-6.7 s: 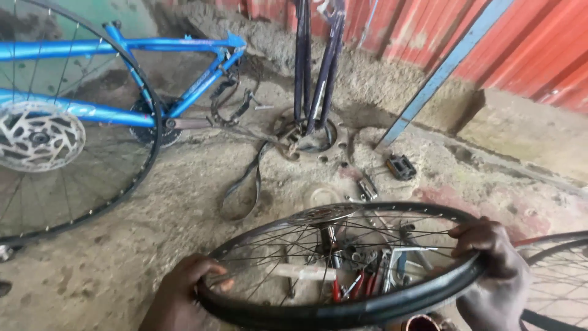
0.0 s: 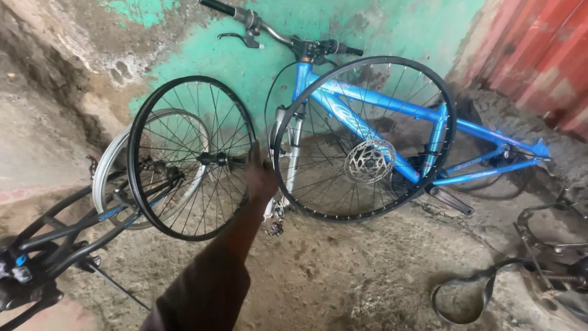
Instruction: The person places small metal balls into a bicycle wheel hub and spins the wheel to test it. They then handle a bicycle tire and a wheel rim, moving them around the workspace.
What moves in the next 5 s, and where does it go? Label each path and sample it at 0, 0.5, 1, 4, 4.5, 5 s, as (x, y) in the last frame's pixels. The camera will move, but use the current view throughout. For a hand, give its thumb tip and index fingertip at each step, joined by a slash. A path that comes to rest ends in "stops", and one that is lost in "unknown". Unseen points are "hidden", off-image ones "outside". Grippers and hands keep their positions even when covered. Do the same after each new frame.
black wheel with large silver disc rotor: (364, 140) (359, 153) (358, 174) (341, 199) (347, 195) (390, 241)
left hand: (267, 163)/(258, 144) (297, 152)/(287, 163) (218, 193)/(212, 207) (315, 186)/(304, 195) (325, 176)/(313, 173) (425, 323)/(412, 326)

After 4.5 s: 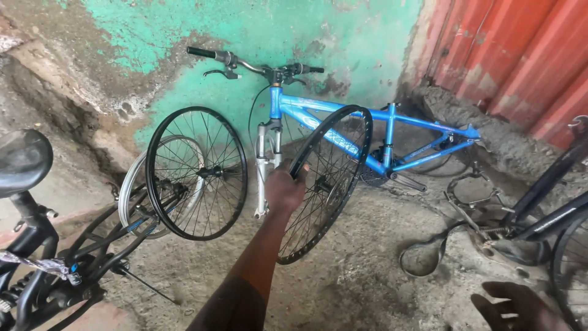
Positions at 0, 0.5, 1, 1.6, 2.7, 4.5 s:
black wheel with large silver disc rotor: (323, 182) (358, 212) (380, 237) (358, 229) (378, 275) (497, 303)
black wheel with plain hub, no rotor: (197, 173) (197, 173) (197, 173) (211, 175) (209, 233) (399, 224)
left hand: (303, 169)/(295, 169) (380, 257)/(373, 262) (225, 198)/(230, 197) (214, 194)/(215, 189) (166, 212)/(175, 222) (225, 252)/(243, 267)
right hand: (477, 302)/(492, 293) (416, 283)/(423, 268) (407, 277)/(415, 265) (383, 267)/(389, 250) (397, 279)/(394, 293) (576, 326)/outside

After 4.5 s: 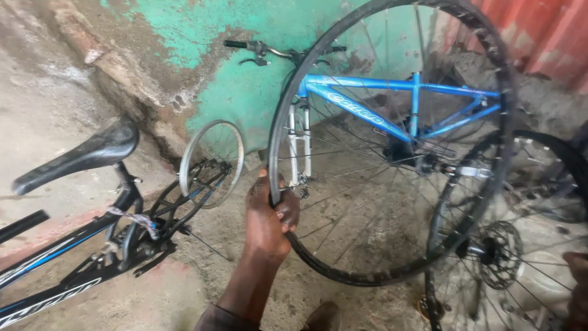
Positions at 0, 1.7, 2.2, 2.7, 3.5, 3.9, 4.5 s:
black wheel with large silver disc rotor: (505, 244) (559, 246) (553, 243) (502, 228) (401, 205) (386, 164) (372, 159)
black wheel with plain hub, no rotor: (390, 143) (355, 252) stops
right hand: (577, 255)/(555, 274) outside outside (522, 240)/(503, 238) (373, 282)/(381, 252) (427, 245)/(434, 242) (514, 249)/(496, 252)

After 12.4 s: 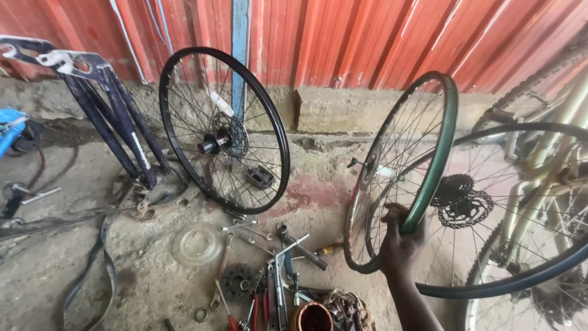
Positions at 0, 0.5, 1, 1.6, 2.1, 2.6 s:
wheel with green rim tape and silver hub: (400, 173) (391, 155) hidden hidden hidden outside
right hand: (391, 208)/(393, 205) (381, 193)/(383, 196) unknown

